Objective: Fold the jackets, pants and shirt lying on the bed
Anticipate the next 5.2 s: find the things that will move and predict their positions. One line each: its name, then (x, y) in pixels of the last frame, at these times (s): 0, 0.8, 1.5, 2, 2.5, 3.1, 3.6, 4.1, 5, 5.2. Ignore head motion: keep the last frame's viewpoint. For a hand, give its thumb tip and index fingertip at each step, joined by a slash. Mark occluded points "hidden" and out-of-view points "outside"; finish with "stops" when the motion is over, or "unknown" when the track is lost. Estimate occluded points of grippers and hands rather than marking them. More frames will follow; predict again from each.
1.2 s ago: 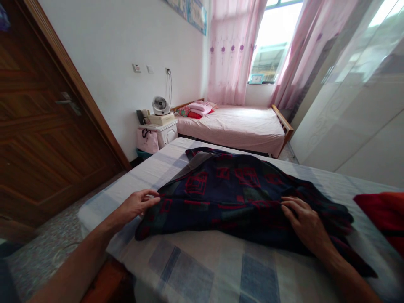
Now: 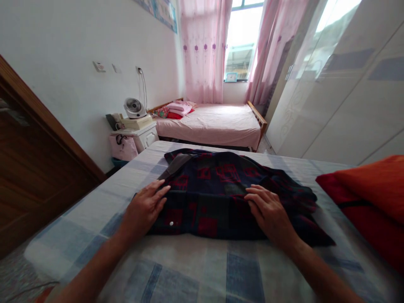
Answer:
dark navy and red plaid shirt: (221, 194) (215, 198) (213, 192) (214, 192) (216, 192) (219, 193) (214, 195) (219, 200) stops
left hand: (162, 200)/(166, 188) (212, 202)/(216, 195) (230, 196)/(235, 196) (236, 202)/(241, 201) (235, 201)/(239, 202) (235, 199)/(236, 205) (260, 214)/(253, 190) (210, 203)/(209, 197) (177, 200)/(175, 187) (181, 195)/(178, 183)
right hand: (251, 203)/(246, 199) (279, 189)/(278, 180) (296, 193)/(291, 193) (294, 191)/(291, 187) (316, 184)/(310, 180) (284, 193)/(273, 193) (275, 199)/(267, 197) (275, 199)/(267, 198) (261, 231)/(254, 219) (259, 227)/(255, 219)

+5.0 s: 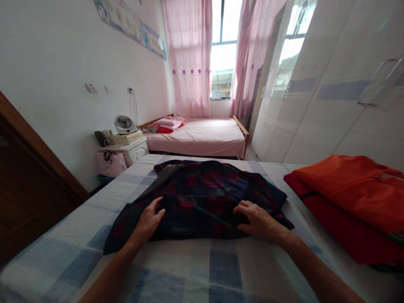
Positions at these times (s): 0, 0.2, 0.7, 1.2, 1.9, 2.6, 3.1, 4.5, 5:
left hand: (165, 205)/(164, 194) (169, 200)/(166, 190) (184, 180)/(181, 170) (169, 208)/(166, 197) (181, 201)/(184, 191) (222, 181)/(221, 184) (229, 225)/(228, 226) (159, 163)/(156, 161) (171, 170)/(176, 169)
right hand: (240, 224)/(234, 215) (237, 221)/(235, 215) (238, 226)/(235, 222) (247, 214)/(243, 211) (257, 217)/(250, 215) (255, 210)/(250, 208) (256, 209)/(247, 203) (241, 170)/(242, 171) (242, 162)/(241, 162)

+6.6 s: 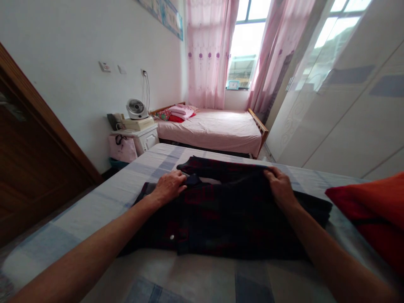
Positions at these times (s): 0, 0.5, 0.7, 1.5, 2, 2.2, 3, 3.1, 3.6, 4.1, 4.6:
dark navy and red plaid shirt: (224, 212) (220, 215) (219, 215) (221, 211) (223, 213) (221, 210) (217, 202) (218, 201) (218, 215) stops
left hand: (186, 185)/(184, 184) (159, 163)/(159, 165) (145, 164)/(144, 165) (170, 171)/(170, 168) (175, 202)/(177, 192) (175, 186)/(176, 188) (175, 163)/(174, 162) (174, 163)/(173, 161) (150, 189)/(157, 185) (165, 201)/(169, 197) (194, 192)/(199, 185)
right hand: (266, 172)/(262, 170) (293, 194)/(286, 191) unknown

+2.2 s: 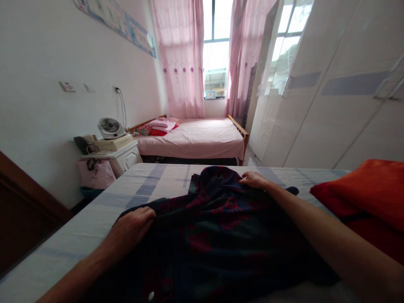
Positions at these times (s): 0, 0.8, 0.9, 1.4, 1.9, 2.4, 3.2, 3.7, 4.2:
dark navy and red plaid shirt: (211, 234) (207, 224) (206, 224) (207, 246) (209, 247) (208, 245) (214, 250) (212, 246) (208, 245)
left hand: (152, 217)/(155, 219) (152, 188)/(152, 185) (149, 188)/(150, 185) (118, 230)/(129, 221) (140, 242)/(146, 233) (178, 219)/(183, 208) (152, 201)/(151, 197) (151, 206)/(152, 195) (212, 251)/(219, 223)
right hand: (239, 178)/(239, 177) (236, 148)/(233, 147) (240, 147)/(237, 145) (269, 201)/(265, 198) (262, 197)/(258, 189) (227, 174)/(223, 171) (266, 192)/(266, 189) (263, 179)/(262, 182) (272, 195)/(264, 194)

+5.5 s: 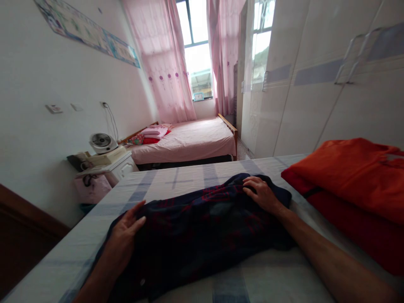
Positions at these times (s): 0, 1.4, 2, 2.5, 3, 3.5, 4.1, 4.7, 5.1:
dark navy and red plaid shirt: (199, 231) (202, 232) (198, 231) (196, 231) (185, 236) (139, 261) (147, 254) (199, 251) (202, 249)
left hand: (148, 216)/(143, 200) (163, 241)/(163, 219) (184, 244)/(185, 224) (211, 233)/(208, 213) (209, 198)/(214, 189) outside/(71, 300) (103, 288)/(105, 281) (153, 219)/(150, 213) (162, 247)/(158, 229)
right hand: (245, 187)/(242, 186) (254, 180)/(254, 175) (277, 195)/(280, 192) (277, 204)/(278, 199) (235, 191)/(234, 189) (136, 214)/(140, 199) (164, 207)/(172, 206) (240, 229)/(243, 234) (232, 207)/(232, 200)

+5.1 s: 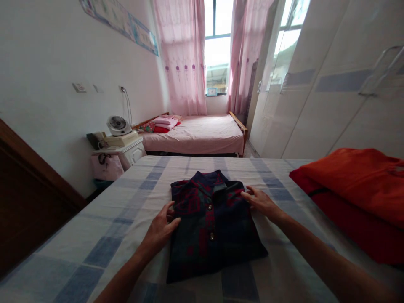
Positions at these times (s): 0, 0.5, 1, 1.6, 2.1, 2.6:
dark navy and red plaid shirt: (212, 223) (211, 224) (208, 224) (207, 223) (209, 220) (207, 216)
left hand: (179, 216)/(175, 203) (184, 190)/(183, 188) (186, 194)/(187, 184) (195, 213)/(195, 199) (193, 239)/(196, 218) (191, 249)/(207, 227)
right hand: (241, 194)/(240, 189) (234, 186)/(232, 183) (232, 189)/(230, 174) (225, 218)/(220, 204) (250, 216)/(248, 201) (242, 277)/(235, 264)

